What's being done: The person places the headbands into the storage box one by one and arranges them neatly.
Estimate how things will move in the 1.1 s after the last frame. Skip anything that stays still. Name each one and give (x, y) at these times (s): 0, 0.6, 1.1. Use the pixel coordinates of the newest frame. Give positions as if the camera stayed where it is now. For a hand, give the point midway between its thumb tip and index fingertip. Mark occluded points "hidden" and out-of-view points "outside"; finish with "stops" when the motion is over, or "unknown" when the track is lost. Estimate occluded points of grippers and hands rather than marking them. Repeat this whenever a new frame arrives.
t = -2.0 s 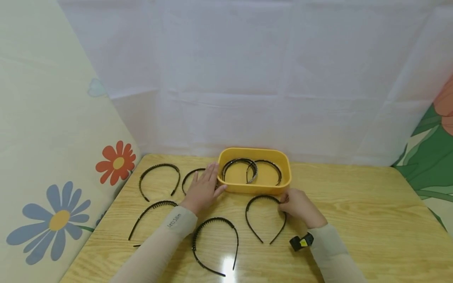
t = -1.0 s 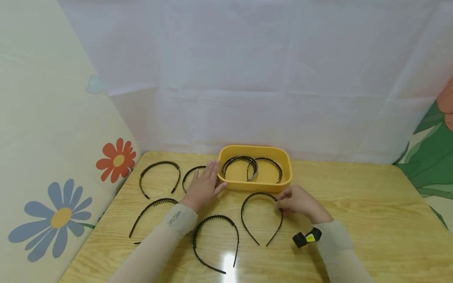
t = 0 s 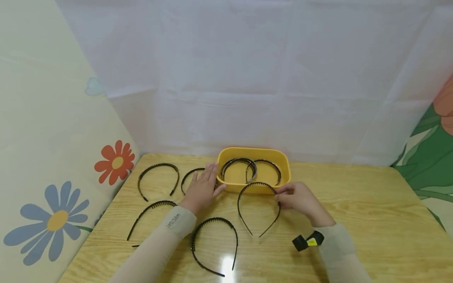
thin black toothed headband: (258, 208) (261, 181) (266, 164)
right hand: (260, 193) (265, 175) (270, 164)

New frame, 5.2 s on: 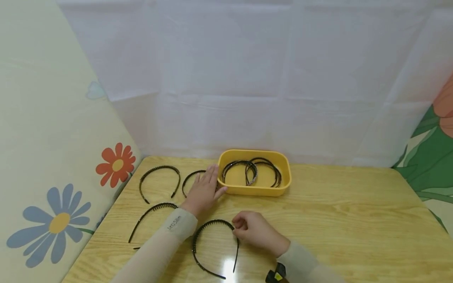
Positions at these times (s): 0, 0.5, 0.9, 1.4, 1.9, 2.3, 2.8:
black wavy toothed headband: (215, 247) (219, 249) (227, 248) (240, 242) (249, 230) (252, 218) (252, 198)
right hand: (218, 227) (220, 228) (226, 228) (235, 220) (243, 208) (250, 196) (255, 184)

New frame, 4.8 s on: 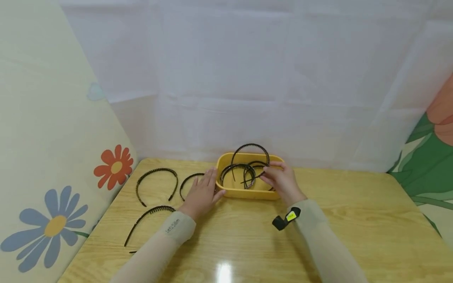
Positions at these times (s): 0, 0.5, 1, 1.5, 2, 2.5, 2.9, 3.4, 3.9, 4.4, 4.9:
black wavy toothed headband: (251, 162) (245, 168) (240, 171) stops
right hand: (251, 166) (245, 168) (239, 171) (238, 170) (242, 170) (260, 180) (265, 174) stops

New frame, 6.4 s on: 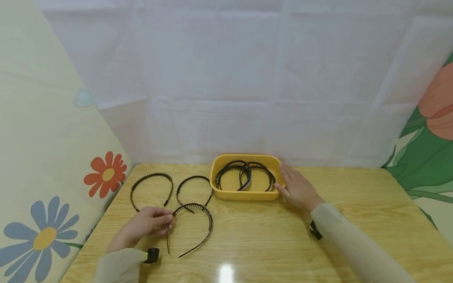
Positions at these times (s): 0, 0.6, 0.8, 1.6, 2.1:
black toothed headband with rhinestones: (190, 228) (209, 216) (212, 217) (222, 209) (231, 190)
left hand: (162, 215) (178, 205) (181, 203) (189, 197) (198, 185)

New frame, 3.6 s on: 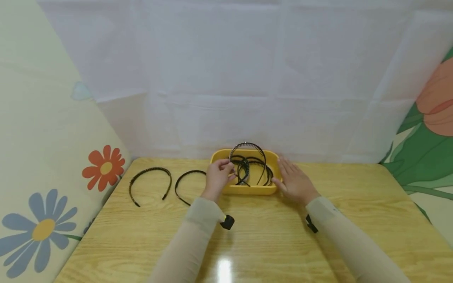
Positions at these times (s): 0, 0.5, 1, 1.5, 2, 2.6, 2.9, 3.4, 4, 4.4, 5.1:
black toothed headband with rhinestones: (248, 163) (253, 165) (254, 168) stops
left hand: (217, 161) (225, 161) (227, 164) (229, 164) (213, 161) (164, 171) (138, 174) (117, 186) (125, 192) (125, 193) (120, 193)

